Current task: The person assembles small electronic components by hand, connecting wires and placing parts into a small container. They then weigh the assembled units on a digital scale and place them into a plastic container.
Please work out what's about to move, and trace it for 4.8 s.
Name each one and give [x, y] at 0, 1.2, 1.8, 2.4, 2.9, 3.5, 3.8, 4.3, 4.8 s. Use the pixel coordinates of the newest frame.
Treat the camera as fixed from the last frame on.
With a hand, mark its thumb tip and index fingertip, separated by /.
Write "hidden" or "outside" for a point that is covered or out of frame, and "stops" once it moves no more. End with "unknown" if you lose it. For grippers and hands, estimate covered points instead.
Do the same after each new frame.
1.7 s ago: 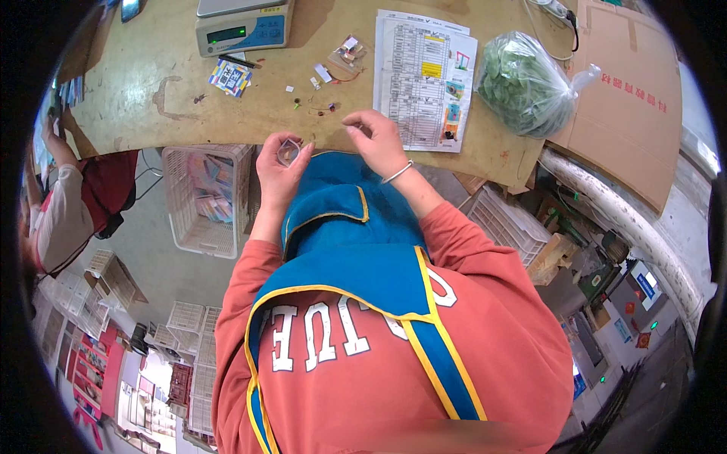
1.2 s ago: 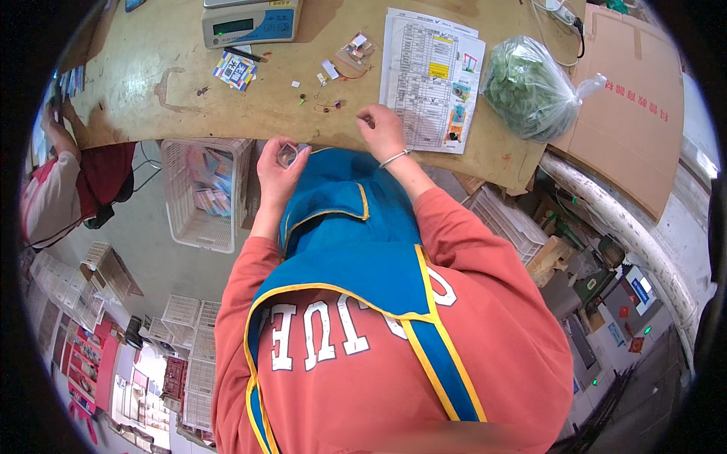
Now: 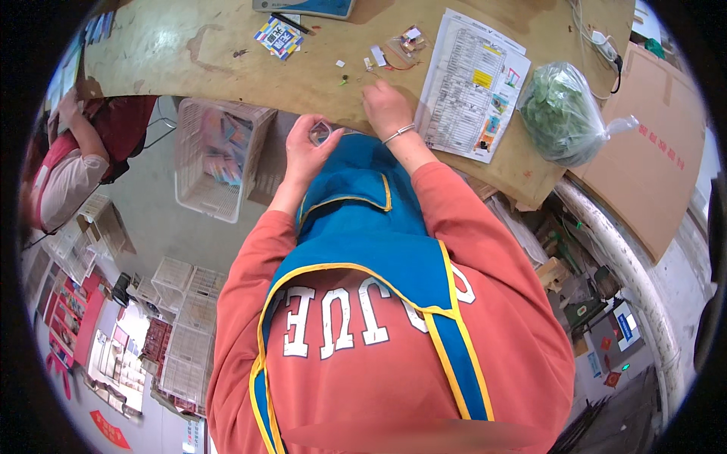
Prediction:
small clear container: [319, 133] [317, 116] [331, 124] [346, 132] [347, 127] [338, 126] stops
left hand: [340, 131]/[328, 124] [337, 115]/[327, 105] [359, 125]/[356, 113] [360, 131]/[358, 117] [359, 131]/[357, 117] [357, 128]/[346, 119] stops
right hand: [367, 98]/[368, 96] [336, 107]/[337, 104] [356, 128]/[359, 132] [362, 133]/[358, 129] [365, 138]/[362, 135] [397, 114]/[397, 110] [391, 104]/[395, 98] [380, 81]/[379, 76] [383, 83]/[389, 79]

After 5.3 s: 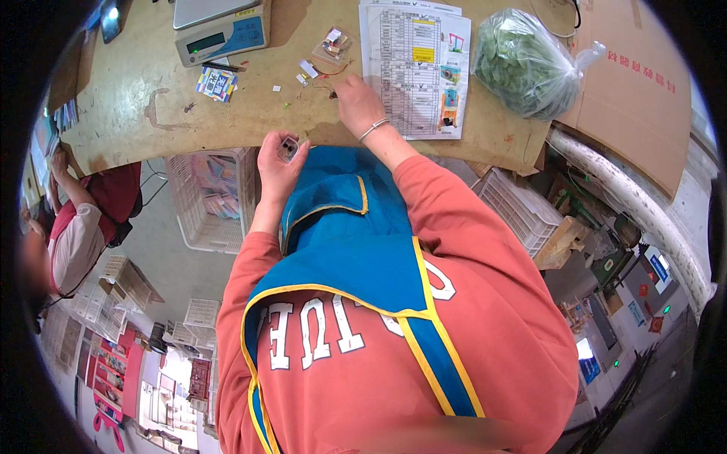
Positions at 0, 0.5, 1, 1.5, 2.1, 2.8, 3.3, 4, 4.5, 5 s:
right hand: [342, 96]/[339, 94] [341, 95]/[341, 94] [345, 94]/[346, 95] [348, 96]/[348, 94] [334, 98]/[338, 91] [324, 87]/[328, 84] [330, 87]/[328, 79] [345, 98]/[349, 93] [334, 85]/[334, 84] [335, 77]/[336, 72]

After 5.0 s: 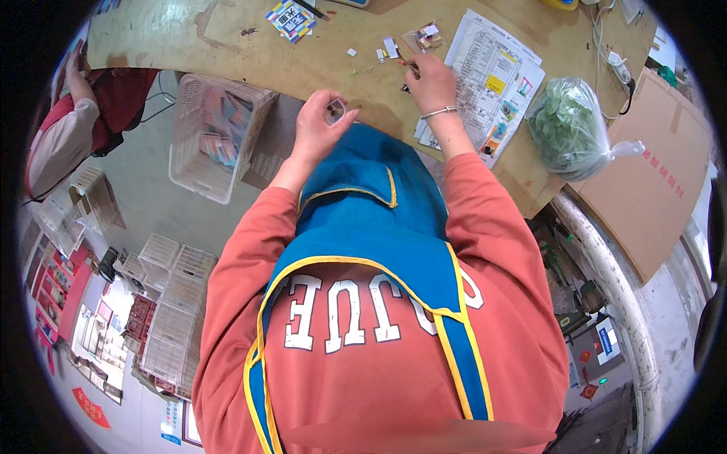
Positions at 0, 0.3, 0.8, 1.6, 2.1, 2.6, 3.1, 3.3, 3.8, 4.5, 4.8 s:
small clear container: [334, 110] [333, 110] [331, 111] [330, 112] [329, 112] [340, 112] [375, 89] [377, 84] [371, 86] [331, 100] [329, 109]
red and black wire with connector: [406, 62] [407, 62] [410, 62] [410, 62] [410, 62] [410, 62] [410, 62] [410, 62] [410, 62] [393, 55] [399, 58]
small clear bag of parts: [424, 39] [424, 39] [424, 39] [418, 30] [412, 26] stops
left hand: [355, 113]/[342, 102] [354, 111]/[339, 101] [349, 111]/[336, 101] [350, 114]/[337, 104] [348, 112]/[335, 105] [359, 112]/[347, 102] [393, 97]/[389, 81] [391, 90]/[388, 79] [380, 86]/[376, 79] [348, 100]/[340, 91] [347, 108]/[339, 99]
right hand: [408, 67]/[410, 63] [402, 66]/[404, 63] [401, 77]/[404, 73] [433, 40]/[434, 32] [418, 93]/[417, 87] [416, 96]/[415, 90] [399, 98]/[400, 92] [403, 92]/[404, 86] [421, 87]/[423, 83] [389, 52]/[393, 49] [392, 53]/[393, 50]

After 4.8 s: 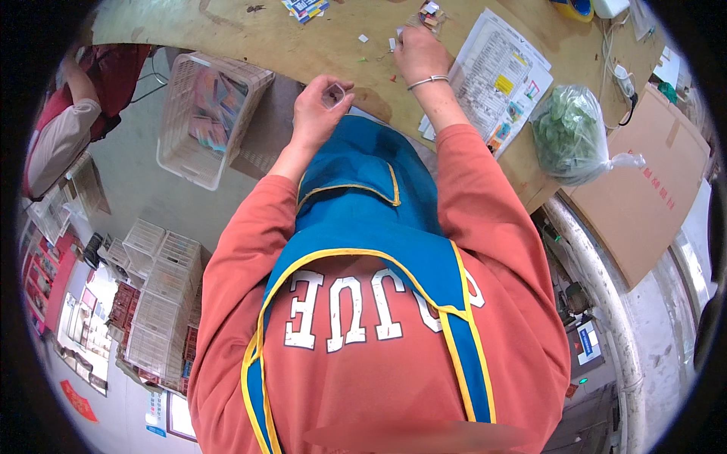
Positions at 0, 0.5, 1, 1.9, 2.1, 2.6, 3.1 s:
small clear container: [333, 95] [340, 97] [345, 97] [353, 94] [353, 94] [360, 80] [371, 87]
left hand: [351, 96]/[344, 86] [358, 101]/[351, 90] [364, 101]/[357, 89] [371, 99]/[364, 87] [370, 100]/[362, 89] [371, 88]/[365, 72] [383, 95]/[378, 78]
right hand: [402, 44]/[403, 41] [426, 66]/[428, 64] [414, 44]/[414, 41] [410, 66]/[407, 56] [412, 72]/[406, 56] [404, 75]/[397, 64] [399, 79]/[399, 74]

